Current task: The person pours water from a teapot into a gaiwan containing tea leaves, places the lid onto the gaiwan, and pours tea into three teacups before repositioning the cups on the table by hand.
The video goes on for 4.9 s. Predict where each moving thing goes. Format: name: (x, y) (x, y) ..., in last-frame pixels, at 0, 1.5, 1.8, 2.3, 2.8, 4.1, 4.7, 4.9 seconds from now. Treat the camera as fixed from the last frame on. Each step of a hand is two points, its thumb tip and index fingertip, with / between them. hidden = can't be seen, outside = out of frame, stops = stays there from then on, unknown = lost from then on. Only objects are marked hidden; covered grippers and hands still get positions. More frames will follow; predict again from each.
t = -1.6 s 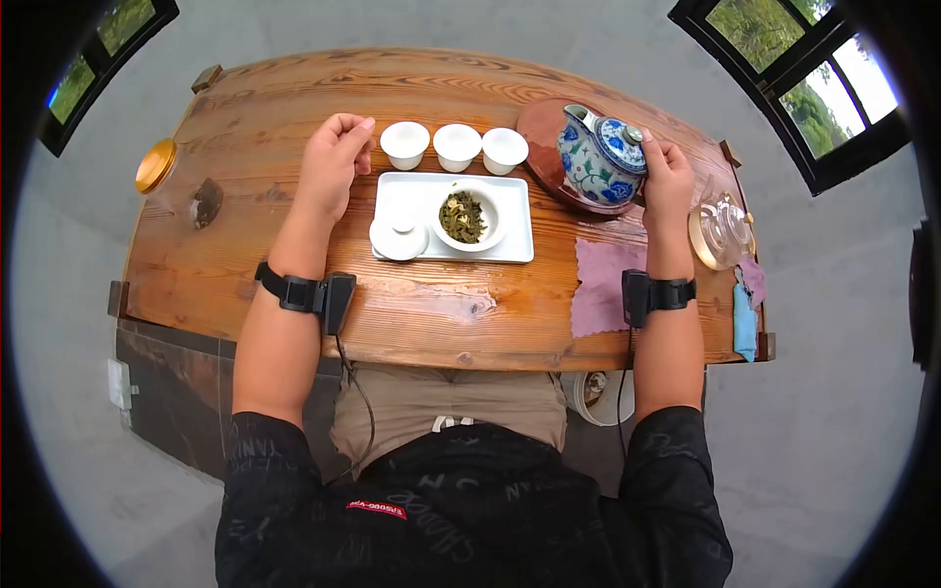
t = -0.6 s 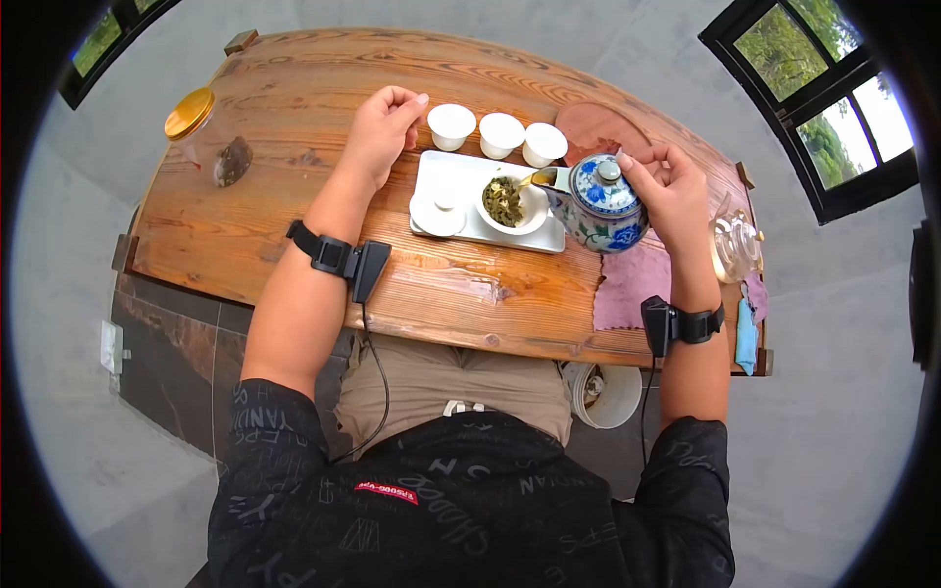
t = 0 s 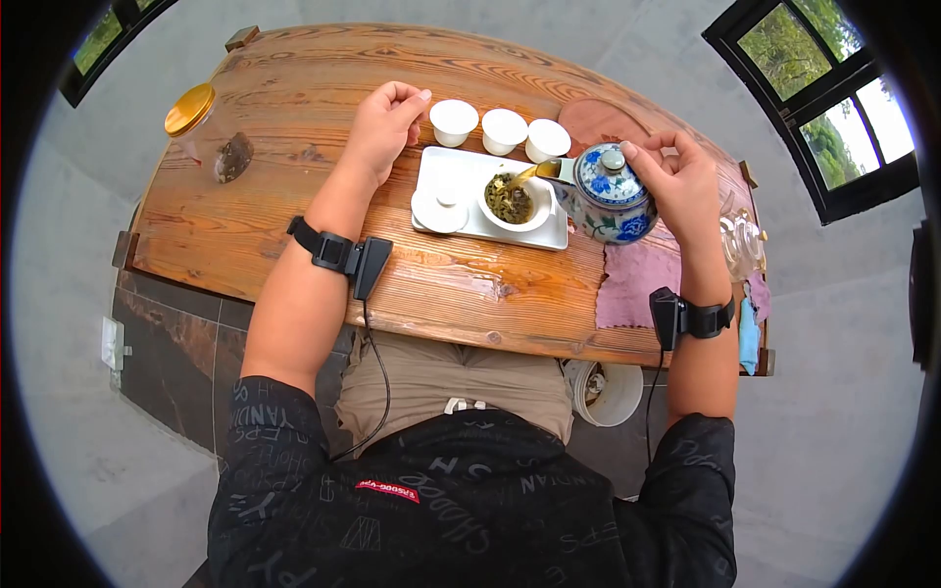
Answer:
blue floral porcelain teapot: (607, 194) (606, 186) (631, 166) (639, 163) stops
white gaiwan lid: (440, 207) (440, 207) (440, 207) (440, 207) (443, 208) (514, 186) (523, 199) (523, 198)
right hand: (626, 146)/(644, 152) (637, 137)/(643, 149) (691, 148)/(670, 158) (689, 158)/(677, 171) (680, 160)/(676, 171) stops

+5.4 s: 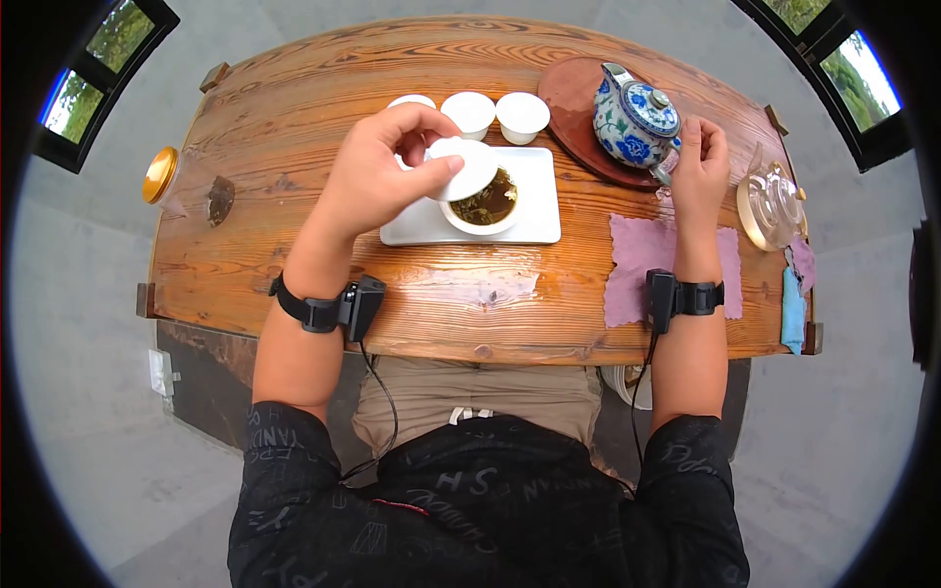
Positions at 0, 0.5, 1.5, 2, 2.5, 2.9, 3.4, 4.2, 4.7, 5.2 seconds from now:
white gaiwan lid: (460, 168) (486, 194) (485, 192) (485, 195) (475, 197) (472, 198) (472, 195) (476, 186) (470, 195) (477, 192)
left hand: (453, 157)/(450, 137) (485, 198)/(488, 169) (486, 196)/(487, 168) (483, 199)/(483, 168) (401, 109)/(402, 108) (385, 99)/(384, 99) (396, 110)/(385, 100) (397, 123)/(394, 105) stops
right hand: (689, 116)/(684, 122) (686, 116)/(682, 122) (693, 118)/(686, 124) (694, 120)/(687, 125) (541, 162)/(550, 138) (481, 207)/(474, 176) (484, 198)/(477, 176) (492, 186)/(484, 163) (479, 197)/(473, 174) (489, 191)/(478, 169)

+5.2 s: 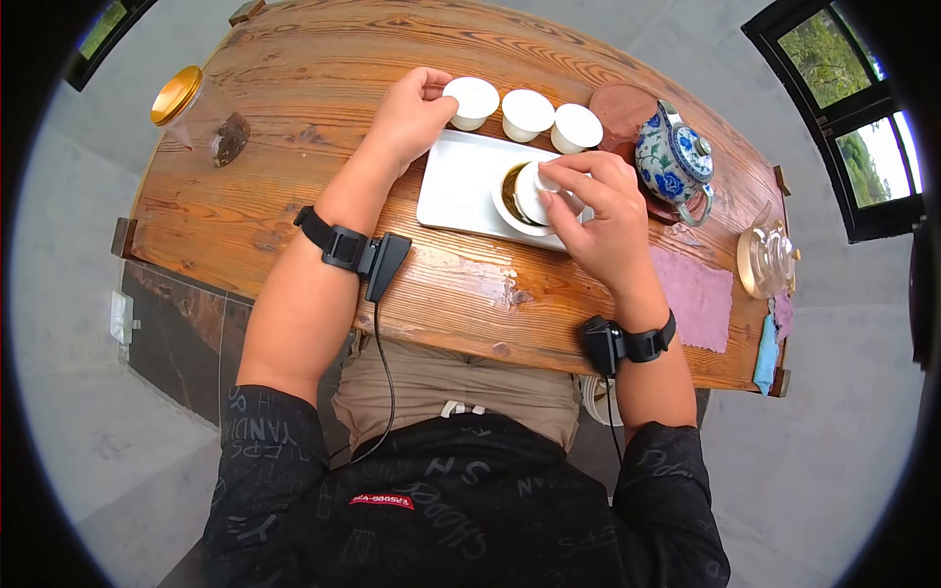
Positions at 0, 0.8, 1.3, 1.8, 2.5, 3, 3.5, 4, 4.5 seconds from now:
left hand: (454, 101)/(453, 84) (455, 101)/(455, 84) (459, 102)/(454, 83) (476, 113)/(463, 88) (460, 84)/(444, 68) stops

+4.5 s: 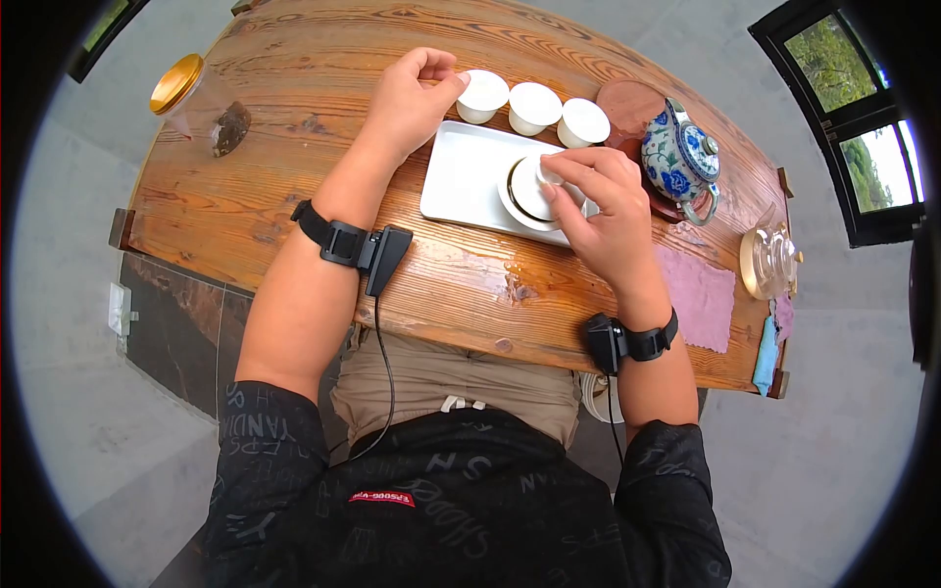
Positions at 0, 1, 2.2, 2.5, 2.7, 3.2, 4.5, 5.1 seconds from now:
right hand: (552, 189)/(550, 167) (547, 193)/(557, 188) (544, 194)/(556, 186) (537, 208)/(556, 186) (532, 238)/(556, 182) (523, 239)/(548, 179) (563, 218)/(590, 182) (521, 240)/(548, 178)

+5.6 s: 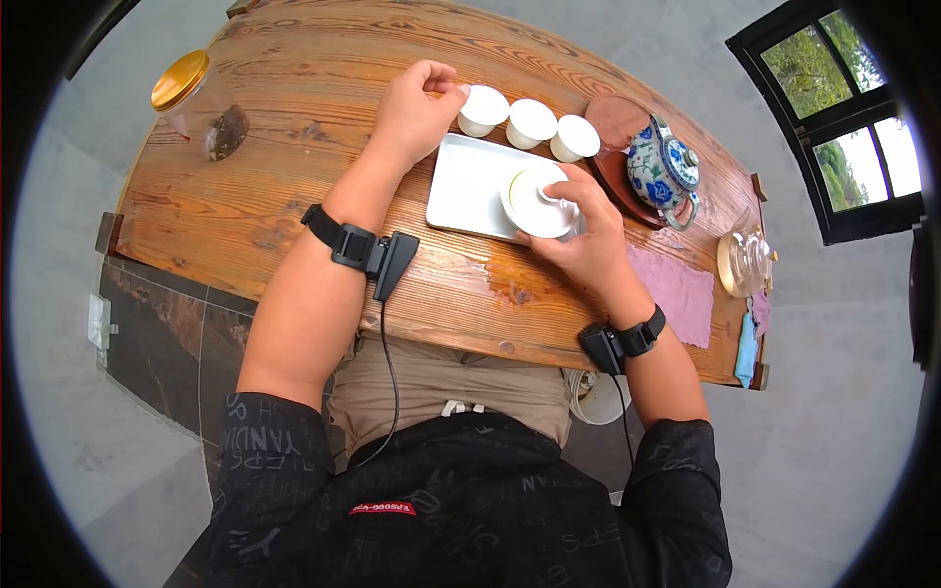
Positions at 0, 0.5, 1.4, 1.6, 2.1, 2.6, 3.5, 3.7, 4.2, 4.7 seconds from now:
white gaiwan bowl: (540, 204) (551, 196) (532, 102) (530, 100) (522, 95) (515, 85) (553, 107) (558, 107) (568, 97) (573, 89)
white gaiwan lid: (543, 198) (554, 188) (539, 95) (537, 93) (529, 88) (522, 78) (560, 103) (565, 103) (573, 95) (578, 87)
right hand: (525, 233)/(548, 191) (535, 220)/(559, 179) (530, 119)/(535, 74) (529, 120)/(528, 74) (525, 117)/(521, 71) (509, 106)/(516, 64) (564, 129)/(555, 89) (571, 128)/(558, 91) (584, 121)/(564, 83) (594, 112)/(568, 75)

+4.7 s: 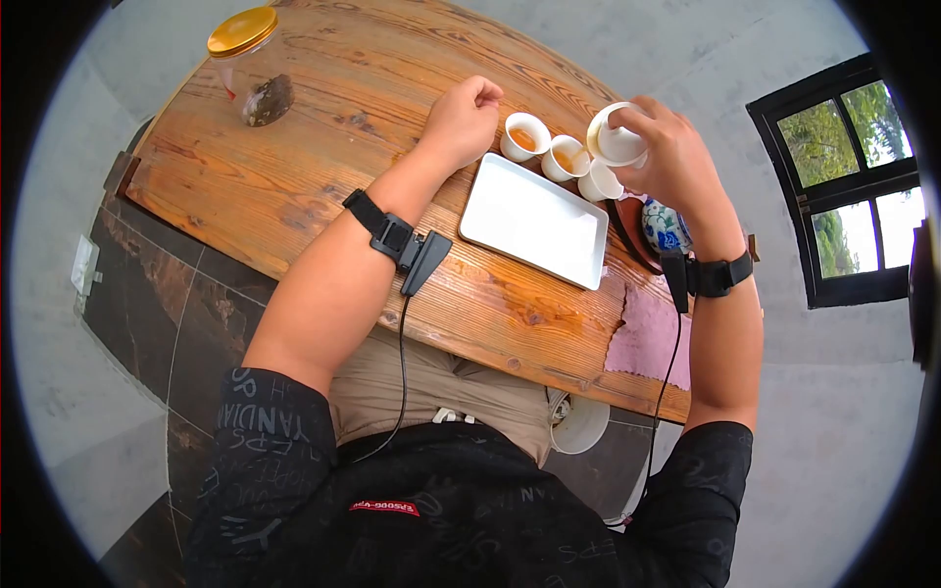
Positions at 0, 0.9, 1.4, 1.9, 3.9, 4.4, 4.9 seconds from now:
white gaiwan bowl: (619, 138) (613, 144) (642, 167) (644, 162) (643, 157) (629, 163) (644, 155)
white gaiwan lid: (622, 137) (616, 135) (645, 166) (646, 160) (645, 153) (630, 159) (647, 151)
right hand: (630, 162)/(616, 124) (606, 159)/(620, 127) (642, 188)/(643, 152) (650, 189)/(637, 155) (650, 179)/(635, 148) (640, 178)/(620, 157) (651, 174)/(637, 147)

